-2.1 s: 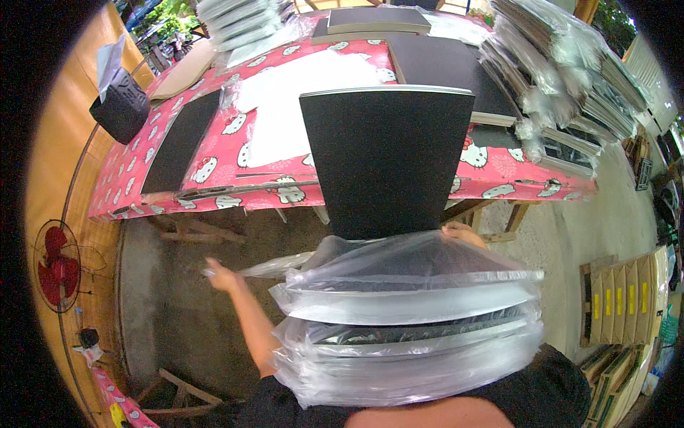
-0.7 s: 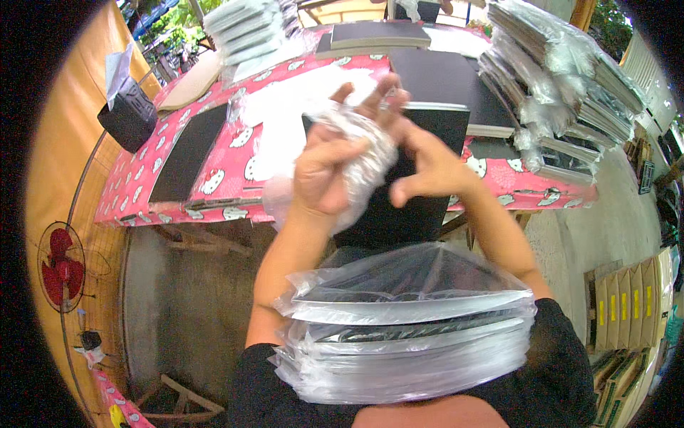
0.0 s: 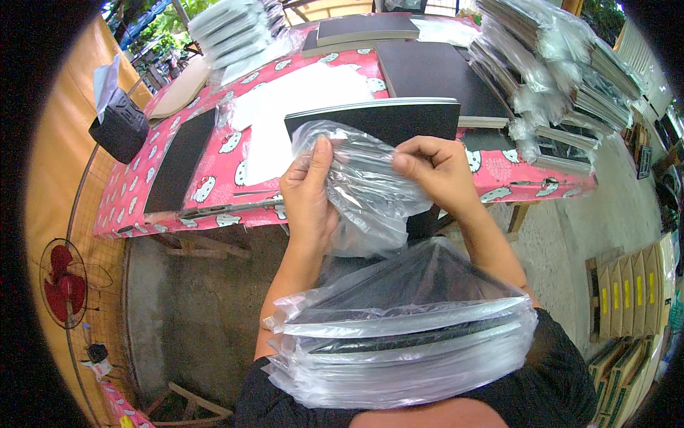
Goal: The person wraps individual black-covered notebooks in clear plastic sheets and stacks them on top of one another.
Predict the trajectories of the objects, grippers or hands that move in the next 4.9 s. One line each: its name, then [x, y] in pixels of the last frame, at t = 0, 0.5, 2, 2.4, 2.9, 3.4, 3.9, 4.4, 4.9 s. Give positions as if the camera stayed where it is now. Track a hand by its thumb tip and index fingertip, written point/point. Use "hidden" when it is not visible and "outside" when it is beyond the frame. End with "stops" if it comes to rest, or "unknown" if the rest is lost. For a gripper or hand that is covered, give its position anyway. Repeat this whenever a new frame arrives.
clear plastic bag: [361, 187] [382, 203] [373, 211] [381, 169] [387, 168] [376, 176] [398, 173] [402, 187] [382, 192]
thin black-and-white notebook: [385, 160] [385, 160] [385, 160] [385, 160] [382, 170] [383, 174] [394, 176] [402, 200] [381, 203]
left hand: [322, 144]/[334, 142] [337, 167]/[345, 169] [328, 194]/[333, 180] [282, 160]/[289, 162] [300, 157]/[291, 158] [289, 165]/[280, 163] [294, 170]/[286, 167] [282, 170]/[277, 166] [292, 217]/[293, 208]
right hand: [394, 160]/[399, 158] [413, 153]/[413, 153] [458, 190]/[445, 187] [454, 148]/[463, 106] [467, 146]/[465, 105] [478, 168]/[466, 129] [472, 167]/[474, 122] [481, 184]/[475, 163] [457, 194]/[453, 181]

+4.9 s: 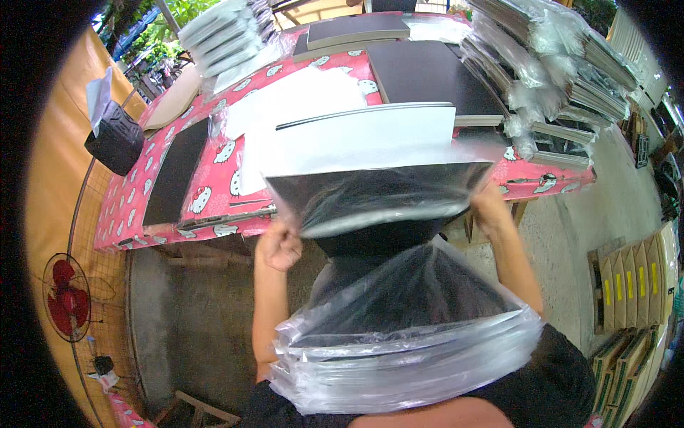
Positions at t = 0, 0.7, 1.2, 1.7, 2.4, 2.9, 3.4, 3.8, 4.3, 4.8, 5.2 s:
clear plastic bag: [379, 198] [405, 286] stops
clear plastic bag: hidden [295, 95] [304, 88] [334, 40] [367, 52] [364, 59] [367, 69] [346, 170] [368, 221] [374, 225] [379, 221]
thin black-and-white notebook: [379, 209] [404, 287] stops
left hand: [291, 222]/[292, 213] [270, 203]/[274, 202] [253, 97]/[249, 98] outside [308, 17]/[314, 13] [300, 24]/[305, 28] [314, 43]/[298, 36] [302, 157]/[321, 165] [287, 215]/[299, 184] [297, 197]/[302, 168] [244, 184]/[283, 174]
right hand: [458, 195]/[454, 182] [453, 235]/[453, 235] [507, 145]/[504, 148] [344, 24]/[351, 19] [422, 34]/[431, 37] [427, 31]/[424, 36] [441, 40]/[437, 36] [440, 230]/[430, 217] [484, 219]/[458, 206] [453, 209]/[445, 205] [451, 222]/[444, 215]

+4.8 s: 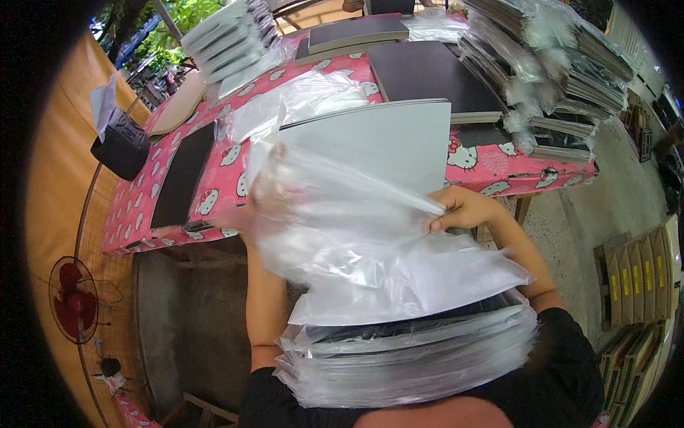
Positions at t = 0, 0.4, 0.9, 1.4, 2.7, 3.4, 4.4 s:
clear plastic bag: [369, 225] [374, 221] [362, 195] [364, 212] [406, 290] stops
clear plastic bag: hidden hidden hidden [316, 258] [353, 177] [380, 195] [390, 224]
thin black-and-white notebook: [374, 155] [374, 155] [368, 178] [367, 212] [405, 291] stops
left hand: [293, 201]/[296, 174] [243, 192]/[278, 180] [296, 196]/[290, 190] [308, 230]/[315, 230] [294, 133]/[310, 132] [352, 173]/[358, 173] [304, 226]/[319, 213]
right hand: [444, 204]/[435, 202] [445, 218]/[438, 212] [445, 155]/[450, 118] [447, 209]/[444, 199] [378, 130]/[378, 132] [394, 125]/[394, 127] [449, 176]/[425, 172]

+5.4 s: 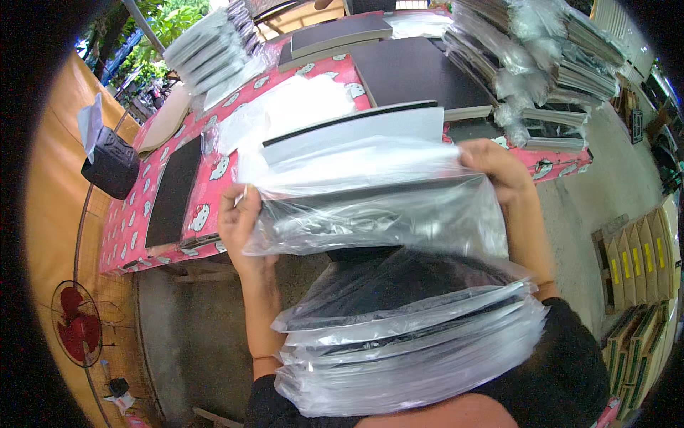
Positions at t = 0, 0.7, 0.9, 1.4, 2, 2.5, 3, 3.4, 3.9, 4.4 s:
clear plastic bag: [374, 203] [399, 240] [406, 236] [386, 280] stops
clear plastic bag: hidden hidden [281, 108] [281, 108] [303, 51] [305, 42] [329, 56] [324, 59] [321, 94] [361, 187]
thin black-and-white notebook: [376, 223] [395, 248] [396, 243] [386, 281] stops
left hand: [252, 194]/[249, 186] [325, 270]/[328, 269] [319, 268]/[321, 269] [268, 127]/[264, 135] outside [220, 26]/[240, 5] [256, 4]/outside [212, 30]/[220, 24] [215, 91]/[223, 73] [286, 132]/[310, 129]
right hand: [459, 158]/[442, 156] [440, 247]/[441, 246] [452, 249]/[454, 248] [506, 135]/[498, 137] [330, 21]/[342, 20] outside outside outside/[347, 3] [367, 83]/[361, 56] [387, 280]/[371, 279]

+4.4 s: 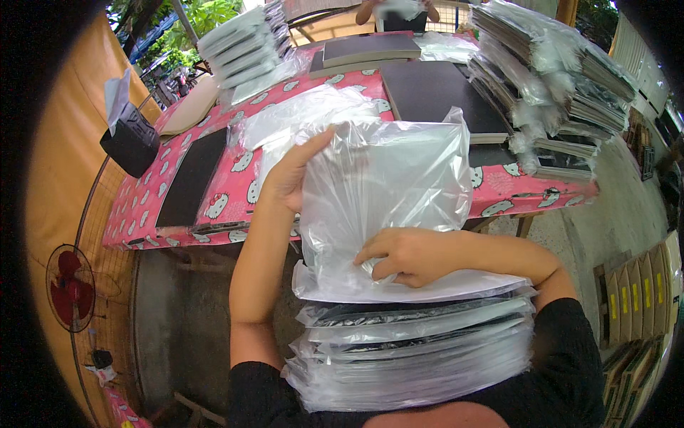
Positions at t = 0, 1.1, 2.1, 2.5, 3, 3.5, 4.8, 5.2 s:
clear plastic bag: [383, 193] [365, 193] [388, 209] [373, 230] [371, 223] [379, 221] [401, 225] [389, 223]
thin black-and-white notebook: [385, 201] [385, 201] [385, 201] [385, 201] [385, 201] [385, 201] [401, 233] [388, 245]
left hand: [326, 130]/[345, 131] [316, 161]/[326, 152] [342, 180]/[357, 178] [340, 183]/[358, 189] [286, 179]/[319, 178] [287, 180]/[329, 165] [303, 246]/[306, 225] [279, 205]/[287, 205]
right hand: [398, 279]/[384, 277] [400, 166]/[404, 169] [414, 175]/[416, 175] [416, 245]/[414, 238] [438, 244]/[431, 237] [449, 222]/[441, 216] [486, 179]/[485, 163] [485, 200]/[484, 178]

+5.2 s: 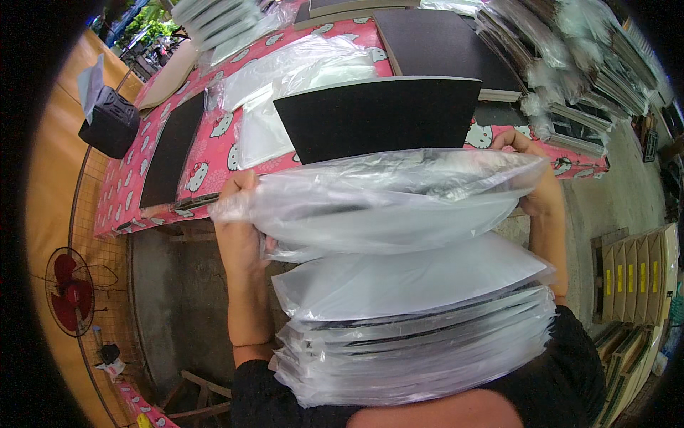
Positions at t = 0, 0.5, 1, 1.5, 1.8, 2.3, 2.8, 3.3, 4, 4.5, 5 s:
clear plastic bag: [385, 195] [390, 210] [406, 232] [419, 259] stops
clear plastic bag: hidden hidden hidden [228, 250] [335, 159] [378, 157] [377, 178] [379, 187] [419, 180] [401, 158] [397, 154]
thin black-and-white notebook: [385, 223] [390, 231] [406, 235] [419, 262] stops
thin black-and-white notebook: [377, 120] [377, 120] [377, 120] [377, 120] [377, 120] [377, 120] [377, 120] [377, 120] [377, 120] [397, 180] [392, 174]
left hand: [250, 180]/[261, 178] [246, 205]/[263, 185] [324, 228]/[325, 227] [156, 240]/[154, 228] [350, 152]/[310, 41] [310, 98]/[317, 95] [324, 130]/[341, 129] [305, 171]/[320, 132] [271, 173]/[297, 163] [281, 151]/[274, 153] [290, 149]/[279, 147]
right hand: [498, 169]/[498, 142] [500, 176]/[499, 155] [444, 207]/[440, 209] [517, 186]/[504, 170] [382, 158]/[376, 128] [395, 143]/[402, 134] [409, 187]/[407, 186] [444, 221]/[426, 208] [488, 147]/[470, 129] [511, 141]/[510, 98] [506, 140]/[503, 111]

